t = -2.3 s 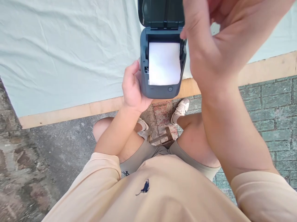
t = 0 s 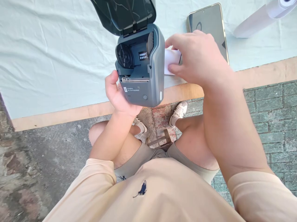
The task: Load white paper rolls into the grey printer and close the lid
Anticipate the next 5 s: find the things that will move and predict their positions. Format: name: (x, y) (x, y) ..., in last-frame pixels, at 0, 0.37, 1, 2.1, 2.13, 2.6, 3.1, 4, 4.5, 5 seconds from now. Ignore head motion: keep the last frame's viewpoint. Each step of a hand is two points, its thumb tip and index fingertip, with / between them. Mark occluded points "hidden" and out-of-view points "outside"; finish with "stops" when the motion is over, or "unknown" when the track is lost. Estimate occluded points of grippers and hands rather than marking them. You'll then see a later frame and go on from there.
grey portable printer: (141, 67) (136, 60) (140, 61) (139, 61) (139, 61) (139, 61) (142, 68) (145, 66) (146, 63) (147, 63)
white paper roll: (173, 62) (178, 52) (193, 23) (182, 32) (186, 26) (208, 11) (144, 36) (147, 58) (147, 68) (150, 83)
left hand: (113, 64)/(138, 57) (105, 59)/(125, 46) (114, 58)/(132, 50) (116, 58)/(137, 52) (116, 58)/(138, 52) (116, 60)/(135, 58) (124, 62)/(135, 56) (125, 62)/(138, 57) (139, 75)/(139, 59) (140, 78)/(140, 59)

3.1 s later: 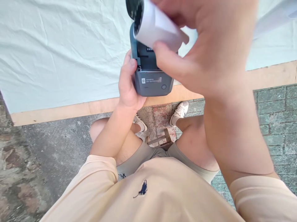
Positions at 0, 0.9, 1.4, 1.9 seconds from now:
grey portable printer: (151, 64) (154, 61) (155, 58) (157, 57)
white paper roll: (159, 26) (157, 53) (157, 63) (158, 80)
left hand: (133, 55)/(144, 50) (134, 55)/(146, 51) (148, 70)/(147, 53) (149, 74)/(149, 53)
right hand: (168, 45)/(153, 25) (164, 54)/(153, 58) (177, 5)/(167, 2) (167, 40)/(165, 7)

